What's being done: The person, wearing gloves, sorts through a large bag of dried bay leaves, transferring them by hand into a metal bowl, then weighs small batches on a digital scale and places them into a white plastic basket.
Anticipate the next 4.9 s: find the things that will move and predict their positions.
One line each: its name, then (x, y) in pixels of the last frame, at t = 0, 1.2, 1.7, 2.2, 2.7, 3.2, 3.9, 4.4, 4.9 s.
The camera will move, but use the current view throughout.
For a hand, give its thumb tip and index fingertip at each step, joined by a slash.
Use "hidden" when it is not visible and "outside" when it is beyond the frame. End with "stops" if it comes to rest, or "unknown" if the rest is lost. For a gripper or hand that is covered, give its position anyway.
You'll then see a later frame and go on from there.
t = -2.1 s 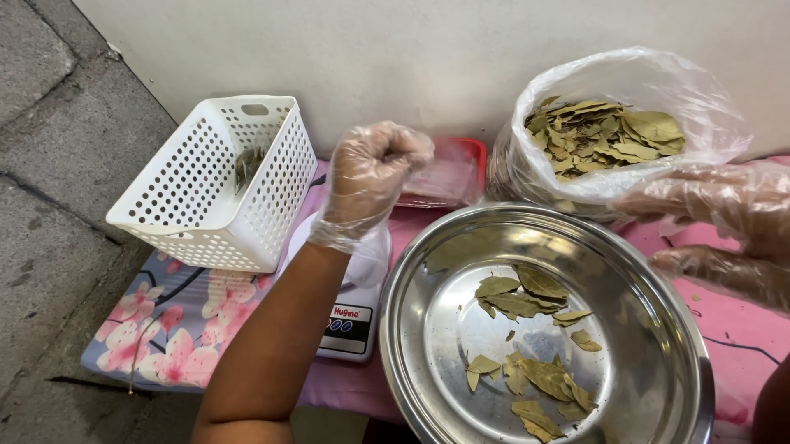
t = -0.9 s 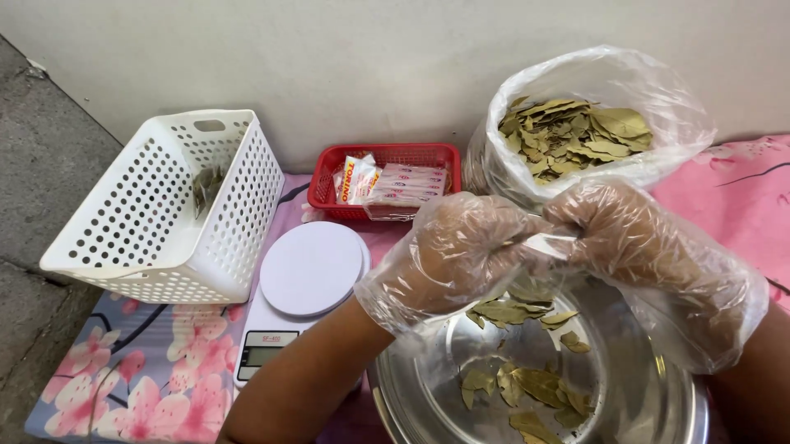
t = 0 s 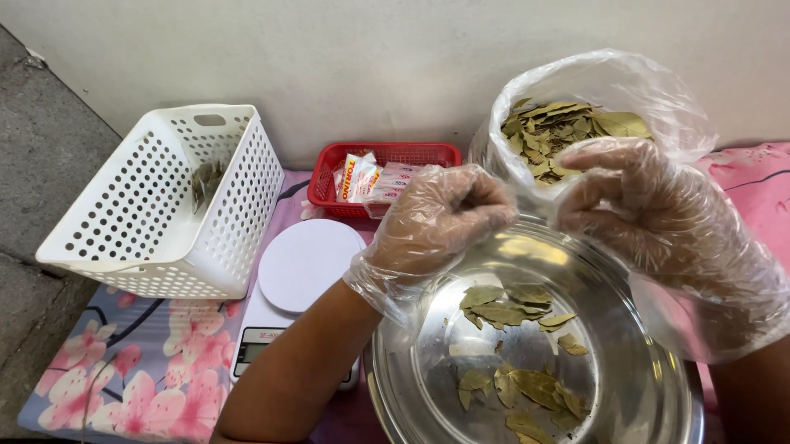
small clear plastic bag: (531, 212) (534, 222) (523, 231) (541, 235) (542, 236) (538, 231) (525, 228) (523, 217) (536, 217)
left hand: (512, 221)/(512, 218) (490, 207)/(504, 219) (541, 243)/(532, 210) (516, 287)/(589, 183) (516, 297)/(579, 166) (536, 276)/(562, 199) (519, 235)/(509, 235) (501, 212)/(512, 198) (501, 201)/(523, 182)
right hand: (574, 221)/(574, 172) (558, 238)/(561, 208) (549, 235)/(553, 218) (585, 231)/(583, 211) (593, 231)/(574, 226) (576, 229)/(557, 212) (566, 236)/(531, 224) (555, 263)/(536, 210) (562, 265)/(522, 219)

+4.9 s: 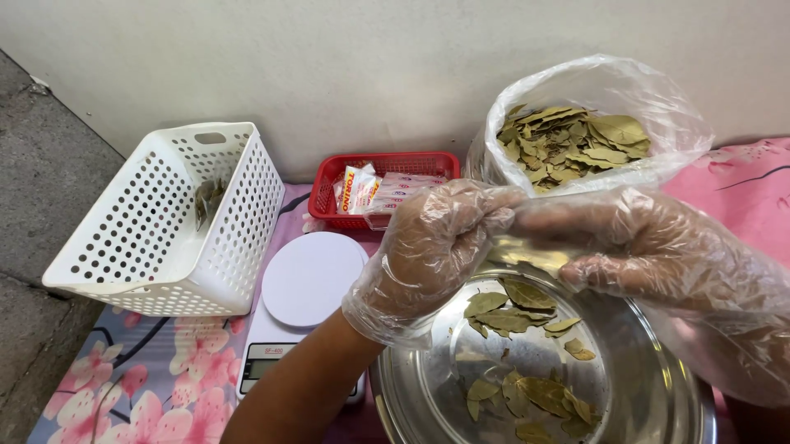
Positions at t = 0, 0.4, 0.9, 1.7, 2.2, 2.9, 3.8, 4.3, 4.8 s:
small clear plastic bag: (537, 228) (523, 228) (534, 256) (518, 264) (518, 252) (521, 272) (537, 265) (521, 275) (524, 281)
left hand: (500, 215)/(522, 195) (520, 223)/(519, 151) (526, 275)/(558, 186) (508, 315)/(546, 201) (509, 304)/(529, 199) (511, 321)/(541, 219) (517, 351)/(539, 221) (520, 336)/(532, 212) (527, 358)/(547, 219)
right hand: (565, 275)/(523, 230) (581, 225)/(525, 207) (578, 274)/(504, 242) (560, 314)/(522, 279) (682, 192)/(658, 196) (568, 291)/(542, 255) (584, 258)/(577, 244) (575, 290)/(552, 276) (551, 301)/(511, 295)

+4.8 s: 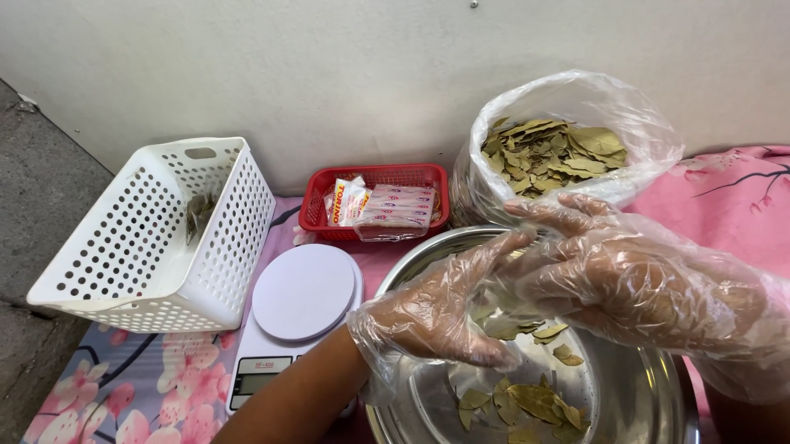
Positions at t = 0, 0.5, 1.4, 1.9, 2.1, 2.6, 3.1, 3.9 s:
small clear plastic bag: (509, 286) (504, 287) (499, 291) (506, 299) (504, 303) (516, 299) (510, 293) (497, 283)
left hand: (513, 361)/(530, 226) (513, 338)/(542, 243) (502, 347)/(529, 242) (502, 346)/(529, 251) (500, 346)/(529, 267) (497, 350)/(532, 262) (498, 343)/(522, 250) (501, 329)/(504, 259)
right hand: (534, 305)/(496, 300) (540, 322)/(512, 293) (670, 302)/(633, 259) (760, 297)/(715, 240) (683, 314)/(627, 243) (580, 285)/(537, 224) (639, 198)/(621, 193) (537, 190)/(494, 175)

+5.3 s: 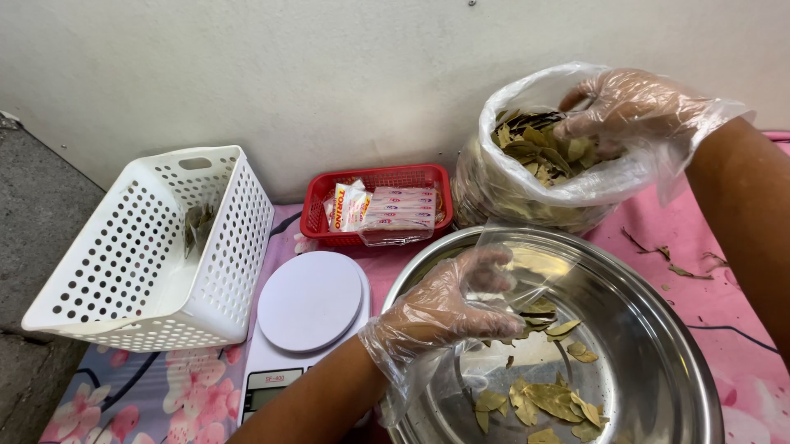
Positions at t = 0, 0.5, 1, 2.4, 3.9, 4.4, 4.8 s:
handful of dried bay leaves: hidden (542, 141) (575, 104) (585, 215) (502, 287) stops
right hand: (553, 135)/(555, 117) (539, 155)/(528, 141) (585, 113)/(580, 93) (614, 218)/(568, 202) (560, 160)/(555, 150) (525, 170)/(536, 157) (533, 190)/(525, 176)

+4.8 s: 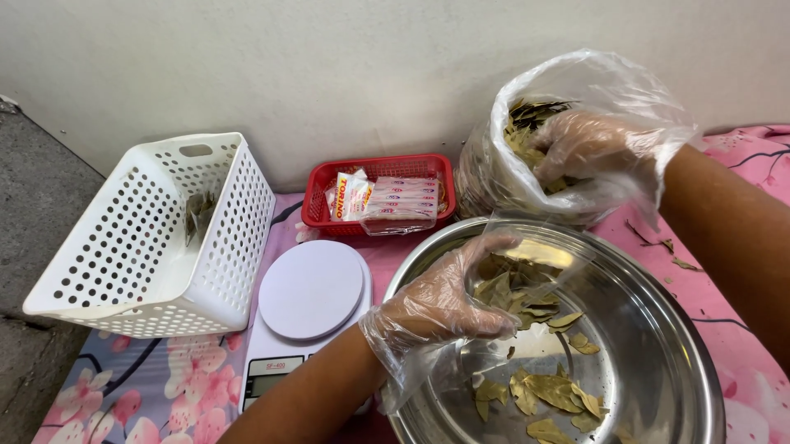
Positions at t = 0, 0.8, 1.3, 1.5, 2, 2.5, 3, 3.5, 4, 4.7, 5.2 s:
handful of dried bay leaves: hidden (587, 141) (549, 238) (508, 256) (514, 246) hidden hidden hidden hidden hidden hidden
left hand: (510, 333)/(519, 244) (508, 326)/(518, 242) (507, 326)/(518, 241) (513, 329)/(528, 240) (507, 319)/(523, 232) (510, 323)/(523, 235) (508, 320)/(518, 235) (510, 323)/(536, 231) (511, 324)/(544, 242) (509, 311)/(531, 233) (527, 291)/(517, 224)
right hand: (536, 181)/(528, 167) (611, 158)/(591, 149) (571, 236)/(573, 249) (524, 230)/(531, 239) (564, 205)/(535, 181) (545, 220)/(530, 219) (547, 226)/(540, 226) (543, 215)/(543, 225) (531, 211)/(557, 223) (516, 231)/(512, 223) (512, 236)/(529, 249)

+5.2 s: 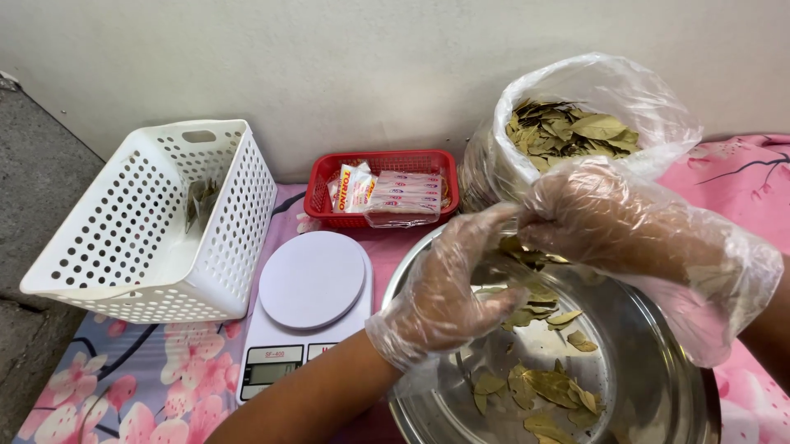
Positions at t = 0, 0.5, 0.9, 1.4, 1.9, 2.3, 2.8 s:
small clear plastic bag: (513, 271) (521, 286) (525, 295) (517, 316) (518, 320) stops
left hand: (531, 288)/(523, 221) (519, 274)/(543, 249) (514, 268)/(514, 234) (493, 276)/(485, 300) (511, 271)/(480, 294) (512, 274)/(483, 296) (506, 276)/(484, 297)
right hand: (515, 235)/(532, 248) (517, 246)/(544, 260) (527, 239)/(525, 240) (540, 231)/(547, 254) (690, 174)/(688, 162) (565, 255)/(545, 245) (520, 288)/(516, 285)

